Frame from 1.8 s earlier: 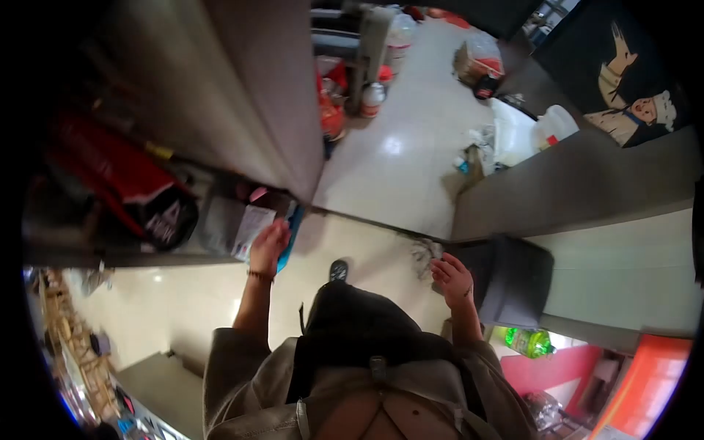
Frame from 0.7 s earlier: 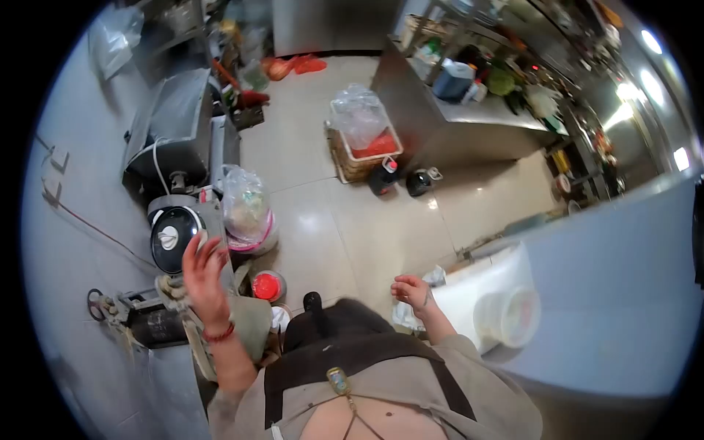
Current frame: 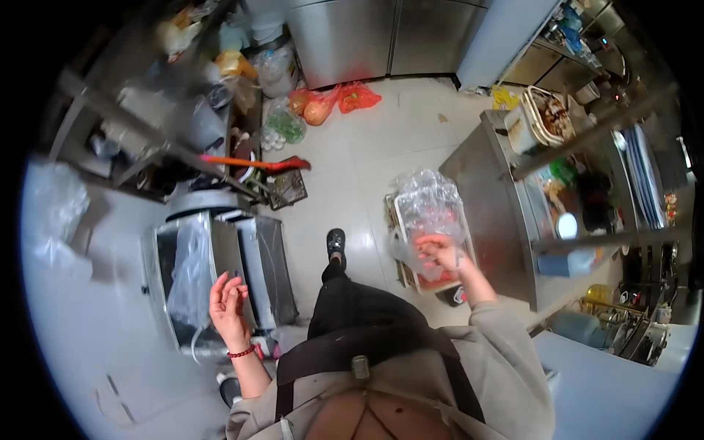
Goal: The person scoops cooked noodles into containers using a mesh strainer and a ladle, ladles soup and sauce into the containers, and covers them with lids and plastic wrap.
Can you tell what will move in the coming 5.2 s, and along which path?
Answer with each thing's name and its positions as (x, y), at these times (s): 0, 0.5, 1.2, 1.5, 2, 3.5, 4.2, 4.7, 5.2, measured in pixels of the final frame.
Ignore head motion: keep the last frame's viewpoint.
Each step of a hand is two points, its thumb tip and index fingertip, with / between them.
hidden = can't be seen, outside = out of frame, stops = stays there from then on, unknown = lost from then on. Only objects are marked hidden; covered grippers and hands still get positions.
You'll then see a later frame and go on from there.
left hand: (233, 288)/(225, 275) (367, 4)/outside outside (555, 13)/(558, 15) (600, 50)/(601, 52) (627, 69)/(628, 70) (620, 67)/(619, 67) (598, 70)/(596, 69) (599, 75)/(600, 75)
right hand: (426, 242)/(421, 238) (440, 114)/(439, 118) (511, 39)/(511, 45) (541, 53)/(540, 56) (593, 60)/(594, 61) (628, 86)/(627, 87) (622, 75)/(620, 75) (603, 63)/(600, 64) (599, 64)/(599, 65)

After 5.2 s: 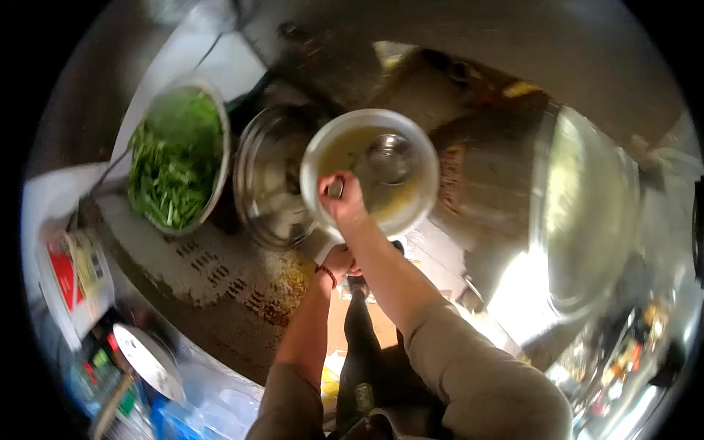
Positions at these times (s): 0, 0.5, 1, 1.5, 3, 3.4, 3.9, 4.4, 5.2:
long-handled steel ladle: (383, 167) (358, 190) (362, 206) (361, 256) (396, 276) (383, 293) (380, 319) (383, 306) (401, 290)
long-handled mesh strainer: (350, 176) (329, 281) (616, 306) (633, 257) (658, 293) (647, 279) (588, 234) (587, 263) (616, 278)
left hand: (362, 251)/(361, 257) (329, 286)/(317, 271) (330, 321)/(311, 304) (368, 383)/(352, 381) (405, 374)/(394, 385) (396, 395)/(385, 402) (390, 413)/(383, 420) (393, 400)/(386, 406) (402, 389)/(396, 392)
right hand: (335, 170)/(337, 177) outside outside (604, 381)/(603, 381) (560, 433)/(568, 424) (577, 411)/(583, 399) (556, 330)/(553, 334) (585, 344)/(583, 347) (574, 397)/(573, 393)

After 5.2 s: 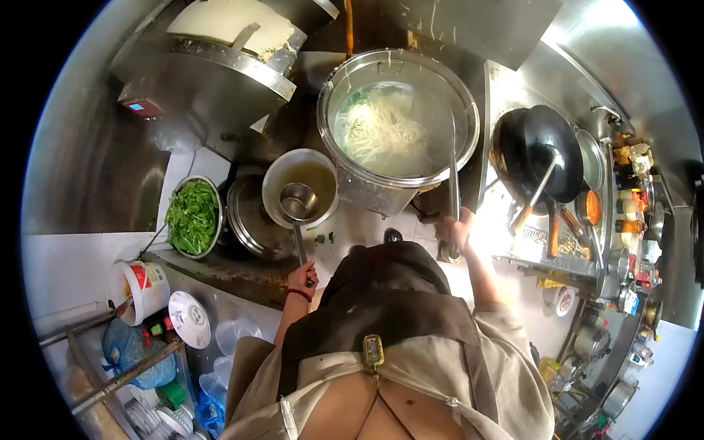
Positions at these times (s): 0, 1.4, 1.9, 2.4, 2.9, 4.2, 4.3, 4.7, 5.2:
long-handled mesh strainer: (431, 130) (407, 143) (402, 141) (402, 108) (406, 116) (412, 116) stops
right hand: (451, 217)/(454, 217) (436, 253)/(448, 240) (434, 255)/(446, 247) (432, 253)/(442, 248) (438, 250)/(454, 224) stops

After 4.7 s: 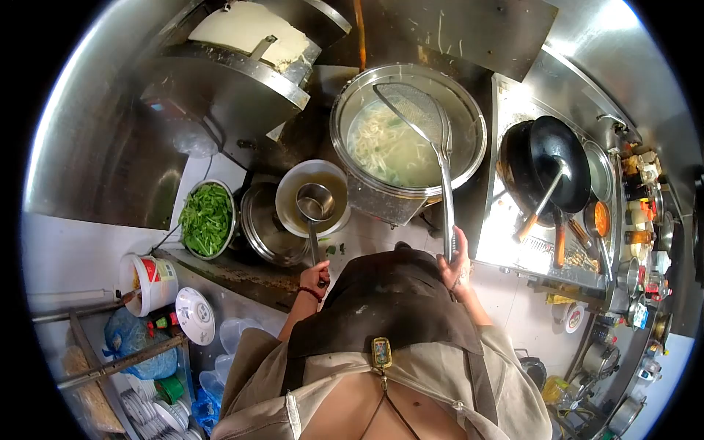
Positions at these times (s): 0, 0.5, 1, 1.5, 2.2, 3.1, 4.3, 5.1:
long-handled mesh strainer: (420, 123) (419, 124) (412, 131) (427, 136) (428, 136) (462, 91) (466, 101) (468, 119)
left hand: (326, 261)/(323, 264) (325, 260)/(322, 265) (323, 262)/(317, 268) (324, 261)/(316, 270) (327, 263)/(319, 269) (320, 268)/(319, 271) (321, 267)/(318, 270) (372, 228)/(361, 233)
right hand: (443, 257)/(461, 228) (445, 255)/(458, 231) (441, 257)/(452, 237) (443, 260)/(455, 241) (445, 261)/(457, 242) (448, 251)/(457, 235) (448, 246)/(453, 239) (438, 249)/(445, 238)

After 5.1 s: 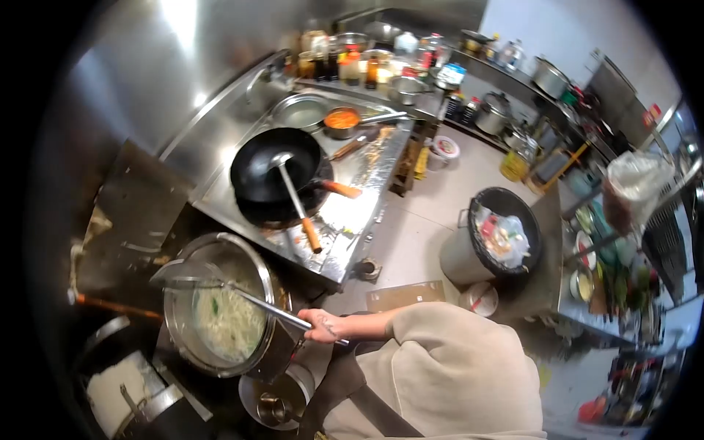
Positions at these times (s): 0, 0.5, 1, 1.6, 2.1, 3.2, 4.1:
long-handled steel ladle: (275, 412) (277, 402) (255, 401) (244, 411) (202, 373) (164, 344) (172, 322)
long-handled mesh strainer: (204, 280) (225, 283) (207, 266) (215, 285) (207, 307) (197, 259) (164, 260)
portion of cooked noodles: hidden hidden hidden hidden (196, 305) (188, 268) (167, 282)
left hand: (294, 369)/(296, 379) (298, 355)/(298, 363) (292, 406)/(296, 409) (331, 433)/(332, 438) (297, 422)/(296, 427) (240, 400)/(249, 401) (215, 357)/(220, 361)
right hand: (307, 334)/(300, 324) (332, 337)/(323, 324) (302, 317)/(301, 311) (252, 305)/(253, 309) (262, 306)/(262, 310) (295, 297)/(288, 293) (287, 316)/(279, 307)

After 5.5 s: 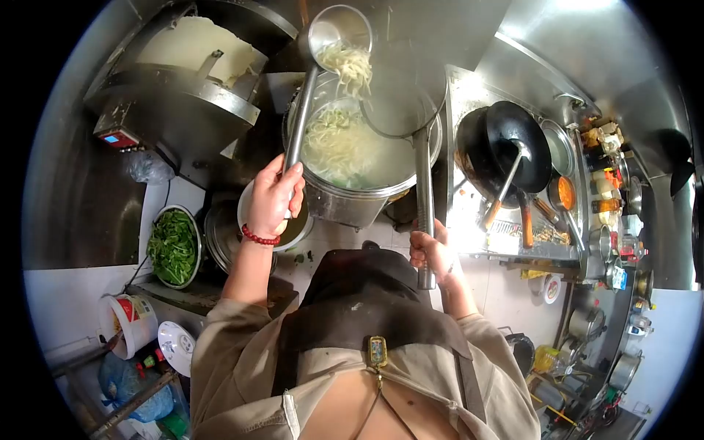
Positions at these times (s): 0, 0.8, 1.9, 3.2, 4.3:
long-handled steel ladle: (327, 57) (316, 77) (388, 94) (628, 346) (619, 411)
long-handled mesh strainer: (407, 101) (423, 98) (409, 162) hidden hidden
portion of cooked noodles: (345, 64) (401, 106) (406, 80) (628, 352) (618, 415)
left hand: (299, 166)/(300, 171) (295, 190)/(278, 166) (318, 227)/(326, 201) (628, 326)/(623, 325) (618, 398)/(618, 397)
right hand: (416, 236)/(419, 228) (428, 237)/(428, 226) (410, 218)/(422, 207) (531, 373)/(527, 374) outside

